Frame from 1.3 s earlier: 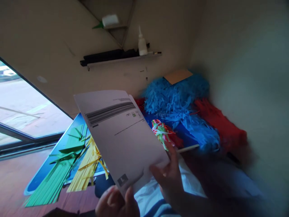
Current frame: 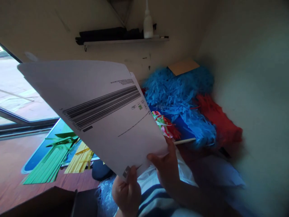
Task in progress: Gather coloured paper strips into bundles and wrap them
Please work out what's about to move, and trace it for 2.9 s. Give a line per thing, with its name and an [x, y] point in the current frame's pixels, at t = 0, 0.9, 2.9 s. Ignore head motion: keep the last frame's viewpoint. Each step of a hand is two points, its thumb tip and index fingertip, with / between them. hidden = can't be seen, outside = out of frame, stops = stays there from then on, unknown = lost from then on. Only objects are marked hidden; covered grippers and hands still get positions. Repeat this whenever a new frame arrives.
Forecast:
white printed paper sheets: [104, 115] [113, 121] [168, 155]
right hand: [149, 155]/[162, 137] [152, 158]/[164, 140] [184, 134]/[181, 141]

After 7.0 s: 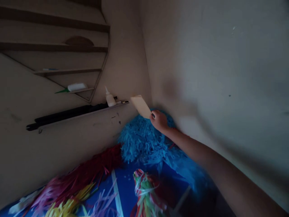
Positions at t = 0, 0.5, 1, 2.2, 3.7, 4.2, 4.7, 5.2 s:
orange-brown cardboard piece: [141, 107] outside outside [162, 216] stops
right hand: [151, 115]/[150, 115] [227, 216]/outside outside outside outside outside outside outside

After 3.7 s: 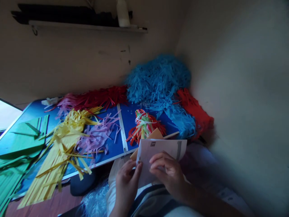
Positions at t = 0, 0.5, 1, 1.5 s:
right hand: [151, 169]/[152, 171] [149, 163]/[150, 164] [150, 159]/[150, 161] [152, 158]/[154, 157]

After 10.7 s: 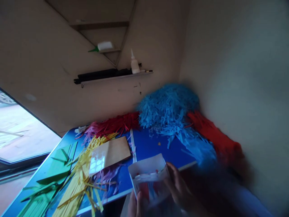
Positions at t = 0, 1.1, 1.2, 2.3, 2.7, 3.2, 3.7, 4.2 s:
white printed paper sheets: [150, 182] [150, 184] [150, 184] [150, 182] [154, 187] [154, 186] [154, 192] [151, 195]
left hand: [139, 192]/[136, 183] [132, 176]/[129, 165] [133, 176]/[130, 164] [134, 166]/[135, 164] [134, 168]/[134, 166] [135, 170]/[136, 169] [138, 175]/[139, 176] [134, 179]/[135, 176]
right hand: [167, 180]/[165, 165] [159, 168]/[155, 155] [159, 168]/[155, 154] [154, 162]/[151, 151] [157, 168]/[156, 158] [158, 168]/[160, 164] [159, 166]/[159, 167] [157, 171]/[154, 160]

